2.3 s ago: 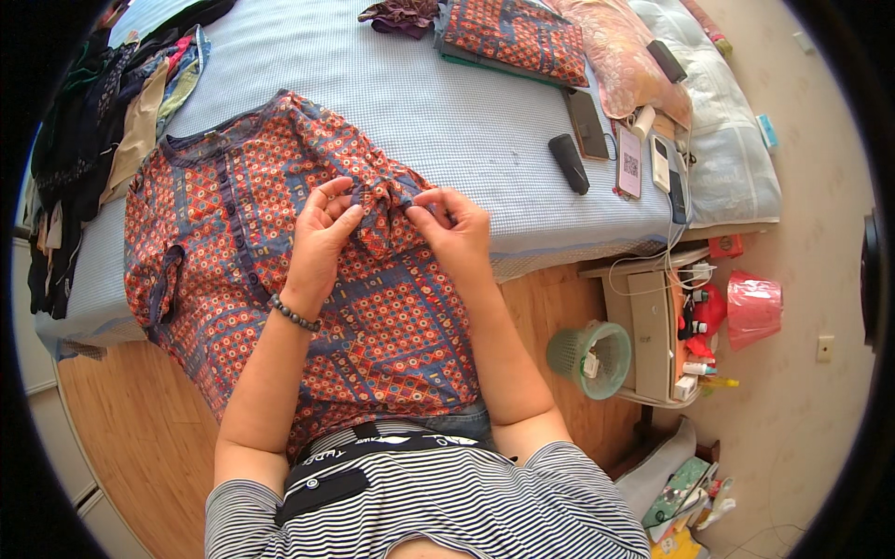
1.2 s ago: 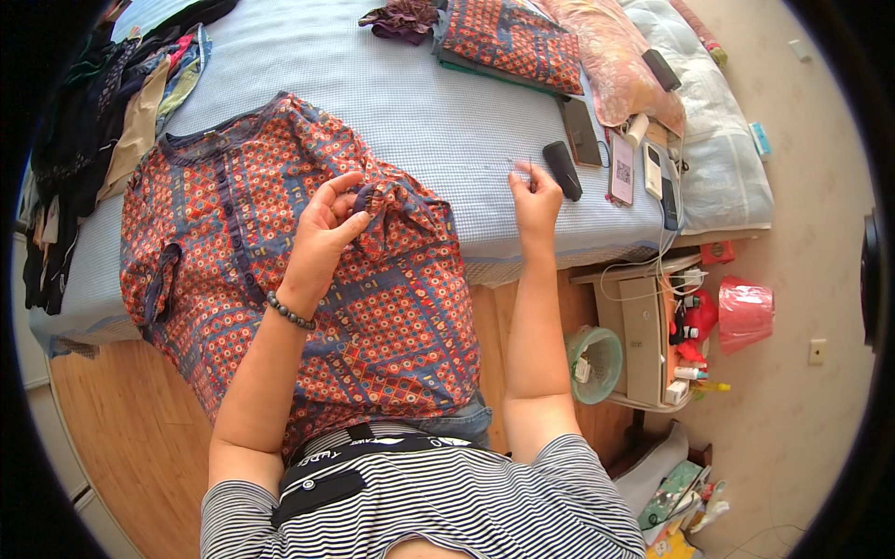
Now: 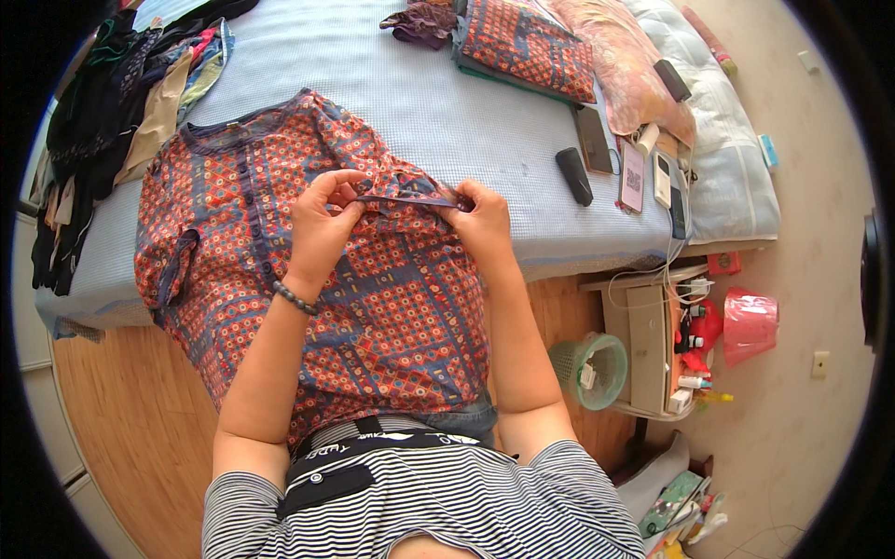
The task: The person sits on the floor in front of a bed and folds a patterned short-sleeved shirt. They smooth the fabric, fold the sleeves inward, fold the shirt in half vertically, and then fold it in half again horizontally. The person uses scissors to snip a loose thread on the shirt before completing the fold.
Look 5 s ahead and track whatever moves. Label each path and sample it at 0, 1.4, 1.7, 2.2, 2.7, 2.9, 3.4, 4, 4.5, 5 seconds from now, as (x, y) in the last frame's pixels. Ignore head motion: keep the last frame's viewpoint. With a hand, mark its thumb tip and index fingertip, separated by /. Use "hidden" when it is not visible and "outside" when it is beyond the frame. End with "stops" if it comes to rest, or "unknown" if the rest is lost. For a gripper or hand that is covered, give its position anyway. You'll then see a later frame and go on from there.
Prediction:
red and blue patterned short-sleeved shirt: (324, 273) (329, 274) (325, 276) (306, 277) (299, 268) (292, 277) (311, 287) (274, 297) (265, 299) (258, 332)
small thread-snipping scissors: (463, 201) (492, 196) (454, 222) (460, 187) (541, 128) stops
left hand: (357, 206)/(361, 176) (381, 206)/(380, 193) (346, 199)/(352, 184) (303, 199)/(309, 181) (235, 233)/(228, 212) (235, 252)/(241, 240) (259, 186)/(269, 173) (163, 162)/(167, 157) (233, 398)/(244, 389) (212, 430)/(212, 432)
right hand: (436, 204)/(454, 203) (467, 202)/(473, 201) (460, 217)/(466, 209) (442, 205)/(442, 196) (541, 132)/(547, 117) (478, 193)/(487, 169) (485, 329)/(483, 326) (361, 449)/(342, 435) (412, 389)/(386, 373) (500, 398)/(476, 391)

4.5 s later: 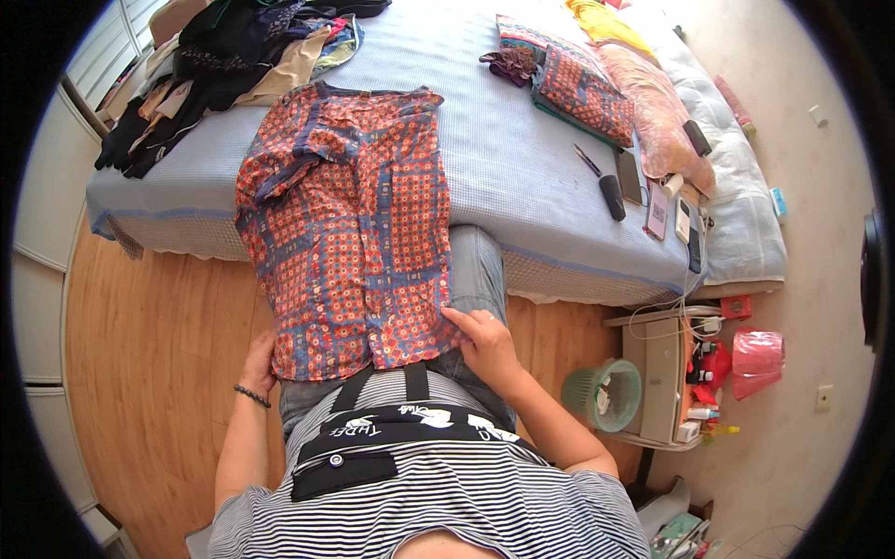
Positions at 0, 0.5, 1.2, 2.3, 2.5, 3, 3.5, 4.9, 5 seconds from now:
red and blue patterned short-sleeved shirt: (352, 235) (354, 241) (378, 222) (375, 210) (378, 213) (374, 221) (351, 224) (384, 223) (388, 220)
left hand: (277, 328)/(288, 326) (255, 336)/(252, 340) (341, 133)/(316, 132) (363, 128)/(372, 105) (397, 190)/(414, 173) (389, 201)/(387, 177) (275, 254)/(247, 232) (304, 127)/(334, 134) (316, 116)/(345, 123)
right hand: (466, 335)/(449, 311) (543, 350)/(526, 336) (451, 121)/(445, 101) (438, 96)/(432, 104) (439, 117)/(433, 129) (425, 132)/(439, 108) (348, 179)/(346, 142) (384, 141)/(368, 129) (371, 184)/(351, 169)

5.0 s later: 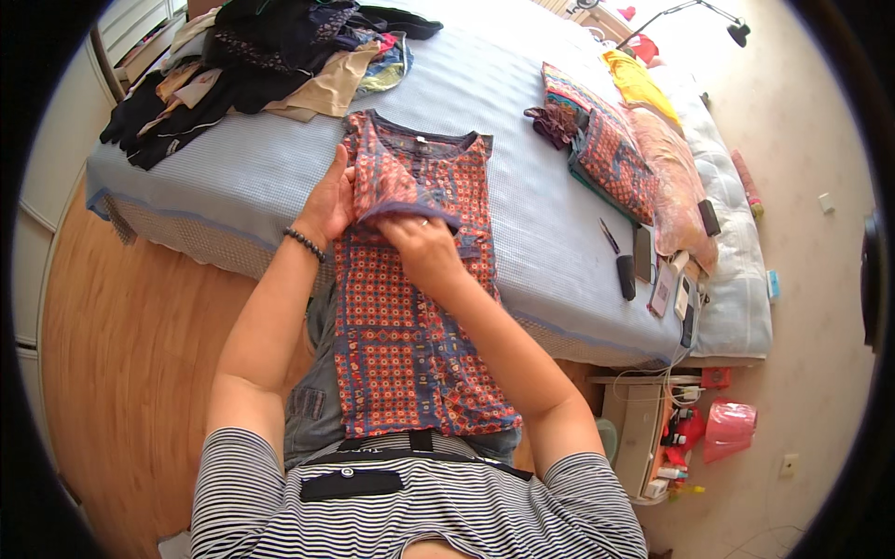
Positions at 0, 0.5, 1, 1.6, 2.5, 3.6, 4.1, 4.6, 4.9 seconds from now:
red and blue patterned short-sleeved shirt: (415, 279) (414, 278) (415, 282) (416, 282) (422, 298) (416, 237) (414, 234) stops
left hand: (354, 148)/(382, 161) (365, 232)/(364, 217) (353, 216)/(349, 204) (356, 170)/(353, 135) (327, 406)/(362, 401) (342, 218)/(361, 215) (336, 214)/(342, 210) (333, 213)/(338, 208) (329, 206)/(323, 198)
right hand: (403, 239)/(385, 219) (443, 245)/(446, 227) (434, 258)/(442, 232) (455, 299)/(457, 260) (510, 386)/(495, 375) (493, 242)/(479, 238) (484, 225)/(485, 232) (493, 229)/(507, 213) (476, 242)/(487, 215)

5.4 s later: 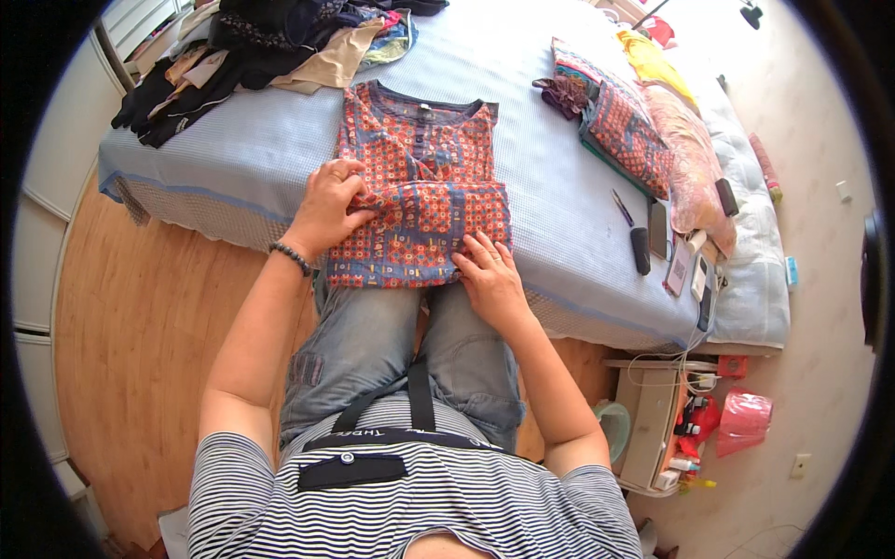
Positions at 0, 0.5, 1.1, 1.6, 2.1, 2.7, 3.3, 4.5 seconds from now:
red and blue patterned short-sleeved shirt: (418, 196) (416, 198) (413, 190) (410, 189) (406, 185) (410, 184) (415, 193) (423, 267)
left hand: (367, 211)/(358, 197) (372, 243)/(378, 237) (371, 256)/(375, 245) (374, 254)/(380, 247) (375, 252)/(381, 240) (384, 250)/(387, 239) (361, 178)/(360, 161) (325, 353)/(347, 344)
right hand: (465, 275)/(459, 253) (406, 192)/(413, 161) (373, 121)/(384, 106) (369, 103)/(387, 97) (357, 177)/(368, 163) (375, 179)/(368, 167) (456, 209)/(459, 165) (530, 358)/(521, 349)

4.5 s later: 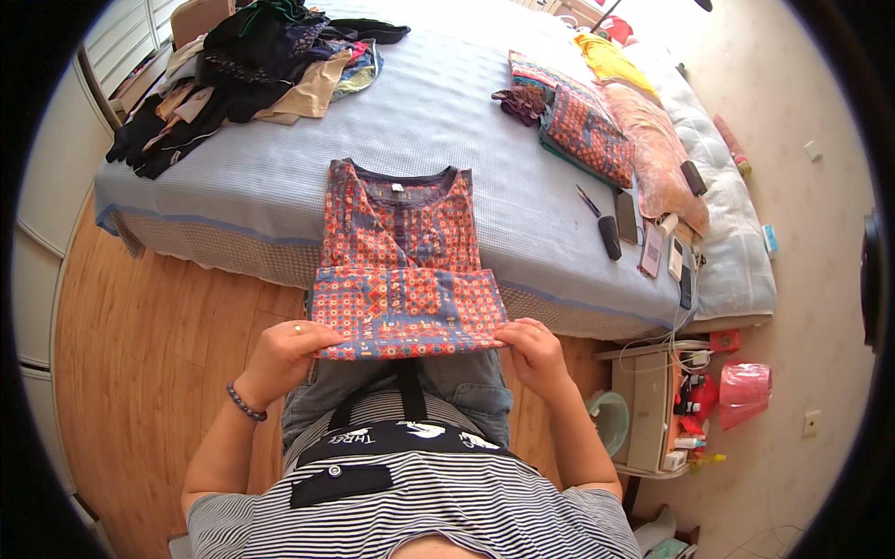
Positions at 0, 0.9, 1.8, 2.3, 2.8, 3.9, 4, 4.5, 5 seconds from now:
red and blue patterned short-sleeved shirt: (403, 266) (402, 222) (412, 184) (422, 181) (421, 184) (420, 194) (415, 193) (419, 186) (412, 185)
left hand: (320, 351)/(340, 340) (367, 184)/(352, 155) (356, 145)/(354, 126) (342, 201)/(351, 194) (357, 187)/(355, 181) (391, 170)/(386, 142) (358, 167)/(351, 147) (345, 203)/(338, 192) (360, 172)/(345, 182)
right hand: (511, 343)/(501, 334) (444, 184)/(463, 159) (484, 175)/(484, 163) (493, 223)/(491, 212) (465, 217)/(469, 211) (444, 189)/(468, 163) (462, 201)/(485, 181) (479, 239)/(487, 224) (460, 198)/(479, 202)

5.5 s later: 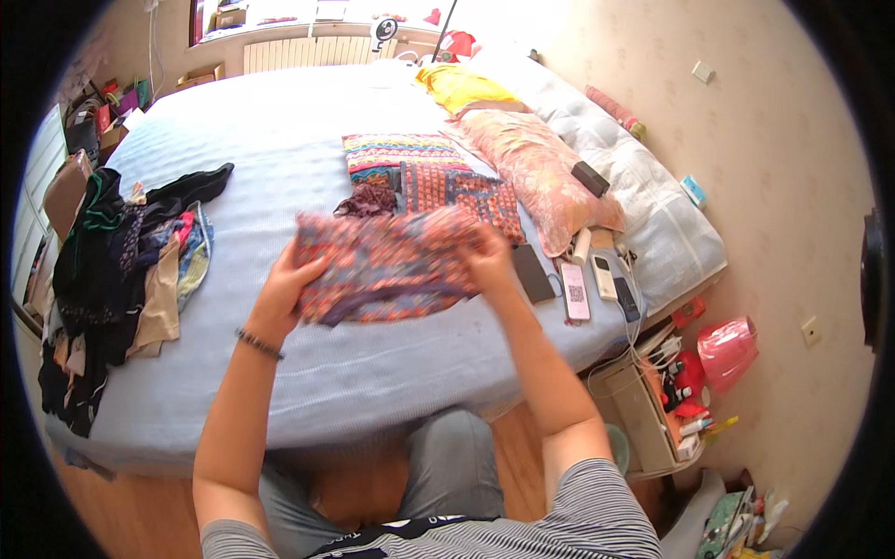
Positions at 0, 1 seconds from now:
red and blue patterned short-sleeved shirt: (392, 263) (436, 204)
left hand: (327, 259)/(328, 234) (91, 292)/(73, 274)
right hand: (455, 245)/(455, 224) (397, 268)/(396, 248)

